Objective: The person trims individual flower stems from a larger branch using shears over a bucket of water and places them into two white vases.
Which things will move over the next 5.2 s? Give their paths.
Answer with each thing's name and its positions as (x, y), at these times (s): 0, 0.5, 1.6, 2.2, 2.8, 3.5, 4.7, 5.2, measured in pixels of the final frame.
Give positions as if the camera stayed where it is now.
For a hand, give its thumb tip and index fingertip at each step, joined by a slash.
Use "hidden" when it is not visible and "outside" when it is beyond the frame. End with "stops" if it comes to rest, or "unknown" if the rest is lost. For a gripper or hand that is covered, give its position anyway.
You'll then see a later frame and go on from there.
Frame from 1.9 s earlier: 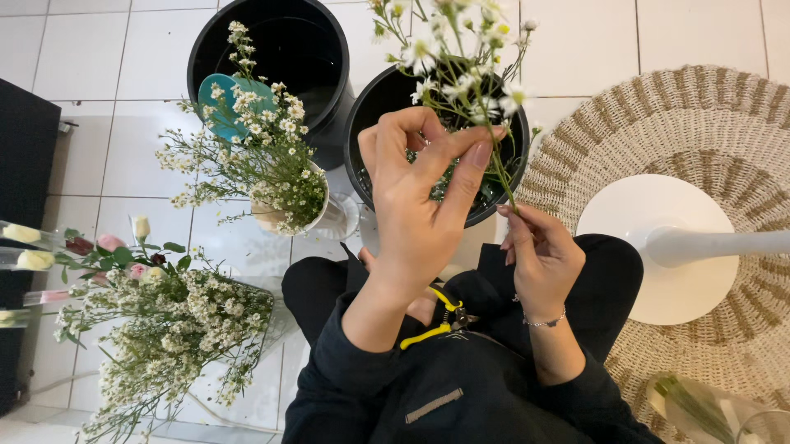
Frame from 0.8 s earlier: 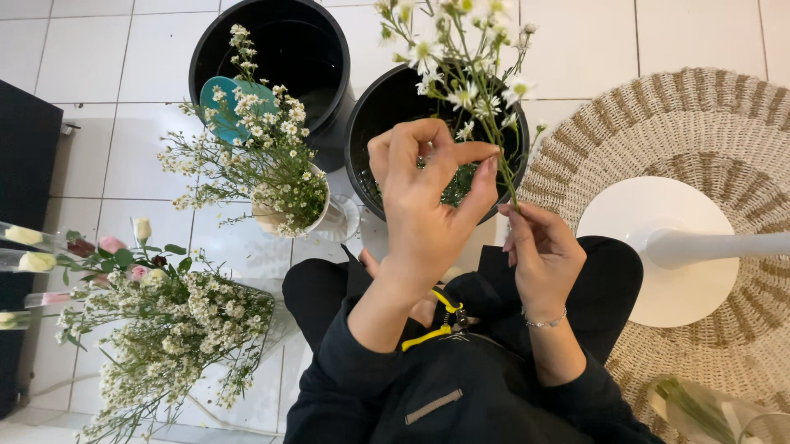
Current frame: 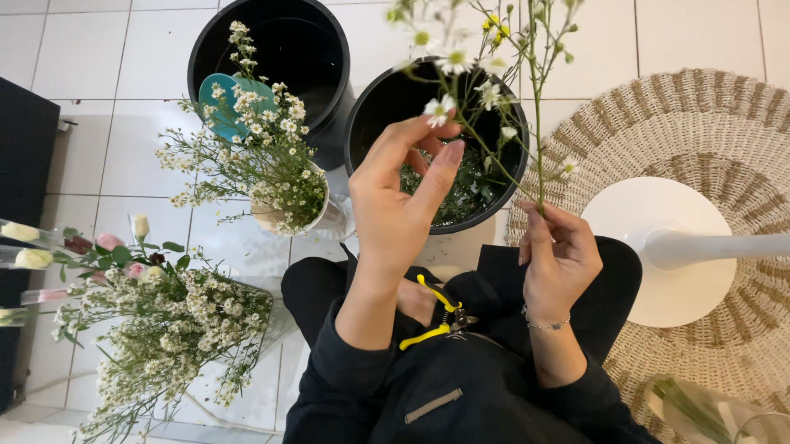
branching stem of white daisies: (500, 92) (483, 96) (477, 97) (476, 97) (476, 99) (467, 103) (462, 107) (476, 98)
left hand: (460, 148)/(447, 117) (445, 136)/(445, 128) (433, 134)/(430, 136) (430, 139)/(429, 144) (433, 146)/(442, 157) (428, 149)/(445, 134) (429, 141)/(437, 139) (370, 128)/(391, 138)
right hand: (535, 213)/(542, 207) (530, 216)/(536, 209) (526, 214)/(531, 209) (526, 215)/(530, 208) (530, 216)/(532, 208) (520, 215)/(523, 206) (513, 215)/(515, 206) (525, 211)/(527, 204)

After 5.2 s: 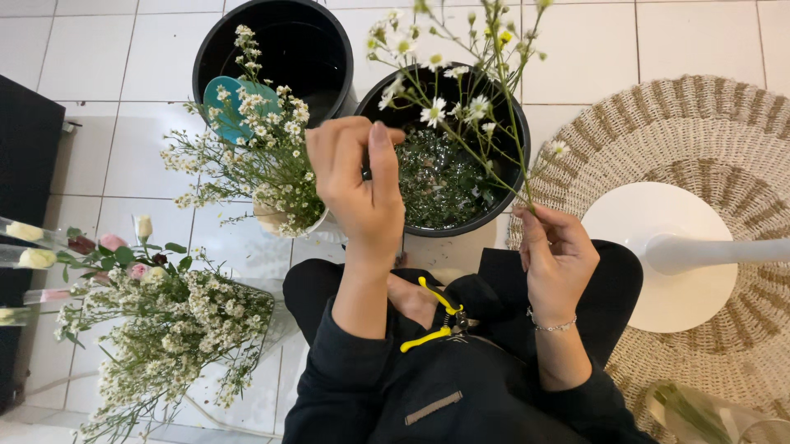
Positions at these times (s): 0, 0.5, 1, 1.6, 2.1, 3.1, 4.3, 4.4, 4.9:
branching stem of white daisies: (481, 101) (477, 103) (473, 104) (461, 105) (512, 92) (516, 102) (474, 110) (474, 110) (498, 103)
left hand: (378, 128)/(398, 139) (398, 118)/(389, 101) (391, 118)/(392, 107) (387, 126)/(380, 114) (241, 109)/(244, 98) (448, 130)/(448, 114) (444, 132)/(441, 130) (448, 135)/(444, 131) (414, 130)/(417, 137)
right hand: (528, 214)/(530, 207) (534, 215)/(536, 212) (534, 216)/(535, 211) (526, 220)/(527, 210) (558, 220)/(557, 215) (556, 228)/(554, 221) (542, 233)/(538, 227) (544, 232)/(538, 227) (550, 231)/(545, 224)

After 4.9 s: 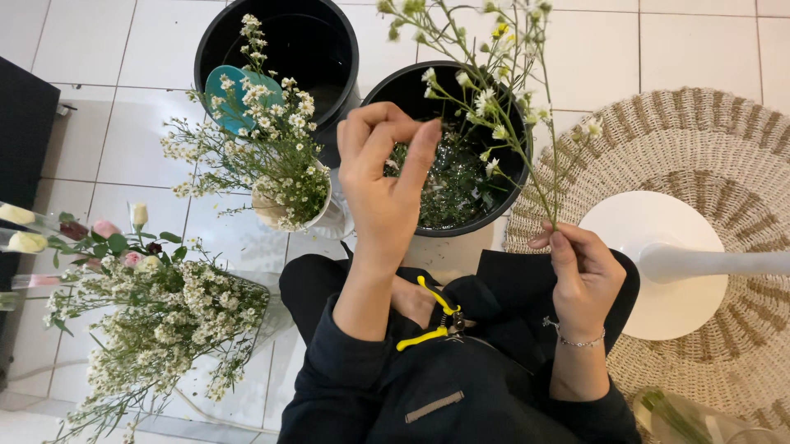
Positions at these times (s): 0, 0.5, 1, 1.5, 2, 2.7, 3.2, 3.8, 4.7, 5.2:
branching stem of white daisies: (509, 105) (511, 102) (491, 108) (487, 110) (487, 108) (519, 109) (525, 117) (525, 122) (505, 111) (487, 111)
left hand: (432, 127)/(433, 134) (476, 138)/(482, 121) (477, 130)/(466, 115) (472, 114)/(453, 110) (473, 124)/(471, 133) (497, 169)/(489, 163) (500, 158)/(495, 147) (497, 159)/(501, 157) (490, 167)/(483, 155) (479, 169)/(498, 142)
right hand: (556, 235)/(551, 227) (560, 238)/(557, 229) (558, 239)/(556, 233) (561, 239)/(561, 235) (555, 239)/(555, 235) (558, 233)/(557, 229) (552, 236)/(558, 235) (545, 235)/(548, 236) (543, 239)/(545, 235) (541, 245)/(539, 237)

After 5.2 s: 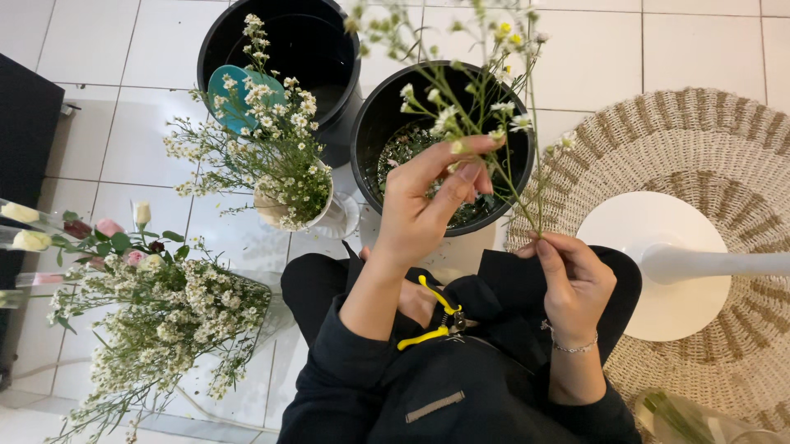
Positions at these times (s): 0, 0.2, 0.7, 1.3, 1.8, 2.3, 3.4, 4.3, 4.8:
branching stem of white daisies: (488, 111) (474, 117) (470, 118) (499, 110) (499, 111) (482, 113) (478, 111) (485, 110) (474, 110)
left hand: (479, 168)/(498, 142) (475, 166)/(500, 150) (478, 173)/(491, 165) (446, 164)/(460, 158) (492, 164)/(490, 143) (486, 150)/(483, 141) (479, 163)/(484, 149) (484, 161)/(483, 155) (474, 161)/(476, 140)

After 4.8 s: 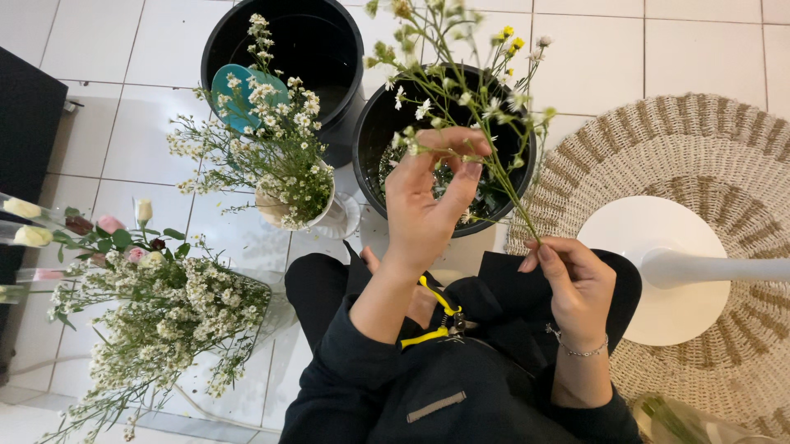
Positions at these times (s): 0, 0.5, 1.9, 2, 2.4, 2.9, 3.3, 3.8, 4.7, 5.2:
branching stem of white daisies: (479, 111) (473, 114) (484, 113) (488, 113) (490, 113) (471, 117) (491, 112) (469, 119) stops
left hand: (479, 162)/(482, 140) (485, 177)/(490, 160) (481, 168)/(481, 159) (475, 163)/(474, 157) (482, 170)/(487, 158) (469, 159)/(470, 152) (396, 127)/(410, 140) (425, 120)/(413, 105) (438, 129)/(431, 139) (431, 152)/(431, 151)

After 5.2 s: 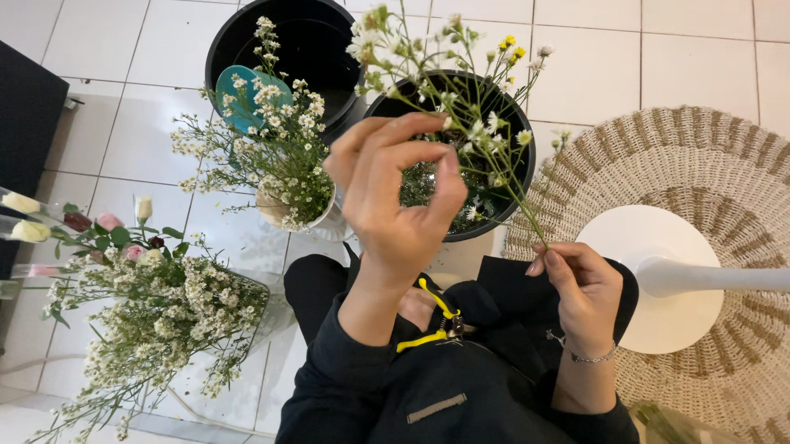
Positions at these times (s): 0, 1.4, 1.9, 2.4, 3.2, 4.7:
branching stem of white daisies: (479, 126) (493, 136) (490, 136) (490, 136) (497, 135) (514, 139)
left hand: (444, 152)/(444, 151) (430, 122)/(431, 114) (428, 125)/(431, 124) (420, 124)/(424, 123) (420, 118)/(411, 99) (396, 125)/(401, 112)
right hand: (552, 256)/(546, 250) (555, 258)/(553, 250) (558, 257)/(554, 249) (557, 257)/(554, 250) (564, 256)/(559, 250) (563, 252)/(563, 246)

